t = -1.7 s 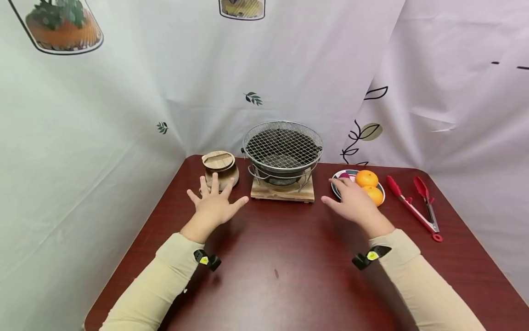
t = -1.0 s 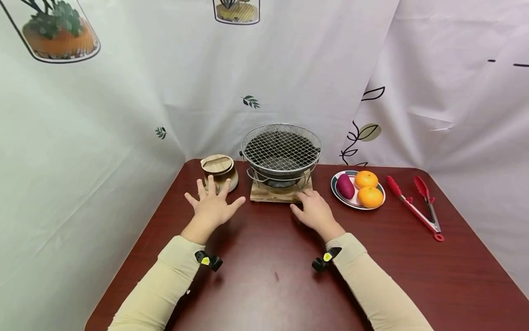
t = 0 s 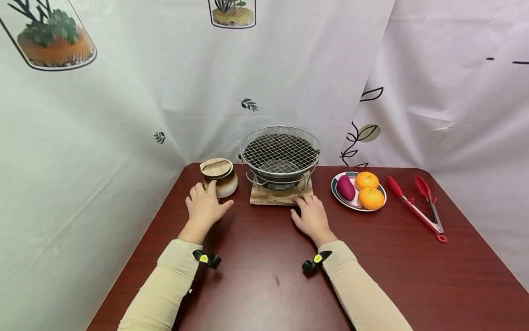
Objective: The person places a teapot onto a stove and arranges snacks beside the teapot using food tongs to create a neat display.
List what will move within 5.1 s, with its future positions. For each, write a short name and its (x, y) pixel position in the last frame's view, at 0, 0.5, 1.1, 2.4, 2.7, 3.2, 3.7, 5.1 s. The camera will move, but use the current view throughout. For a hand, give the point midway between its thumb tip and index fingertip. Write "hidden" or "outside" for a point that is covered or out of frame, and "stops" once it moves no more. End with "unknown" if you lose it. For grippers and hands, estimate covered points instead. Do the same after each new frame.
brown and cream ceramic teapot: (219, 177) (219, 177) (220, 179) (218, 178) (217, 176) (216, 171) (214, 165) (214, 142)
left hand: (217, 192) (208, 191) (207, 190) (205, 190) (203, 189) (201, 182) (198, 176) (196, 152)

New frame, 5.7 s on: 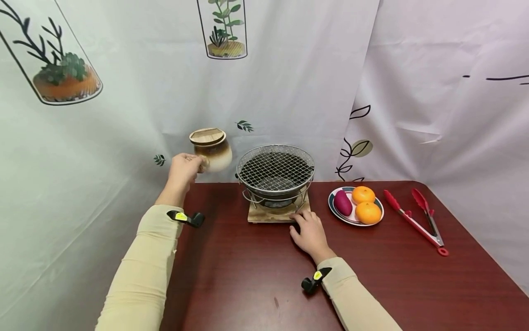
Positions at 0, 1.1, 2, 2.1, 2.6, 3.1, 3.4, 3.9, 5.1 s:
brown and cream ceramic teapot: (212, 150) (229, 140) (248, 139) (251, 139) (261, 139) (268, 140) stops
left hand: (196, 159) (212, 149) (233, 147) (236, 147) (246, 147) (253, 147) (254, 147) (253, 148) (244, 135)

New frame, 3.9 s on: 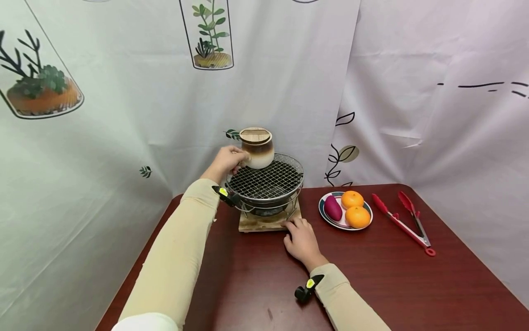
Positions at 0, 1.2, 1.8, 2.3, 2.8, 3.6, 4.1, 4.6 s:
left hand: (243, 155) (232, 143) (234, 145) (240, 163) (240, 182) (247, 211) (253, 223) (254, 227)

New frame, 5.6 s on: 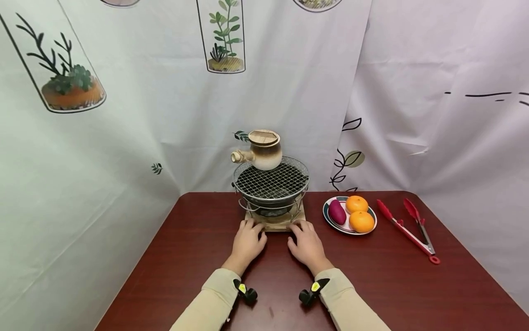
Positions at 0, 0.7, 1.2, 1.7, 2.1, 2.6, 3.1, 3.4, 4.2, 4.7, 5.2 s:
red food tongs: (412, 231) (412, 231) (412, 231) (412, 231) (412, 231) (412, 231) (412, 231) (407, 226) (407, 225) (409, 222) (414, 217)
right hand: (285, 235) (295, 230) (312, 229) (336, 234) (366, 232) (398, 227) (418, 228) (417, 233) (416, 236) (421, 234) (429, 230)

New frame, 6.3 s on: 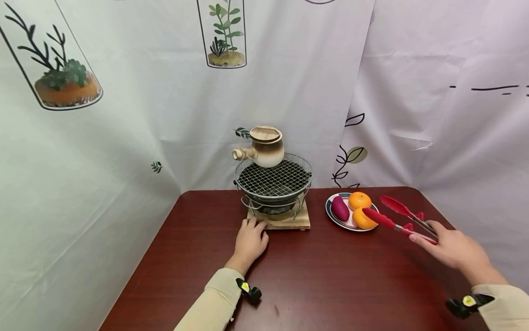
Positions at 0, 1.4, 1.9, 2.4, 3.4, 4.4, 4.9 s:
red food tongs: (409, 223) (397, 230) (395, 223) (394, 211) (371, 184) (337, 165) (325, 165)
orange: (364, 219) (364, 217) (365, 212) (362, 199) (342, 174) (312, 158) (300, 156)
right hand: (423, 233) (407, 238) (408, 231) (406, 218) (385, 190) (346, 170) (332, 167)

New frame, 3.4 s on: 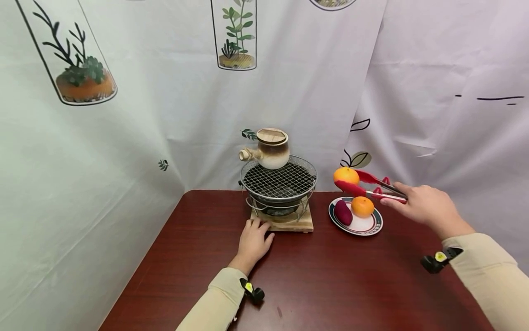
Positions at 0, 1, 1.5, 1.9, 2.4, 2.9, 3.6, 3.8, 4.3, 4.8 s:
red food tongs: (376, 188) (342, 169) (331, 168) (324, 169) (323, 169) (323, 167) (361, 173) (373, 179) (386, 191) (390, 205)
orange: (346, 177) (317, 161) (306, 159) (300, 161) stops
right hand: (389, 194) (351, 174) (337, 170) (331, 172) (331, 173) (333, 169) (372, 176) (384, 183) (398, 197) (401, 212)

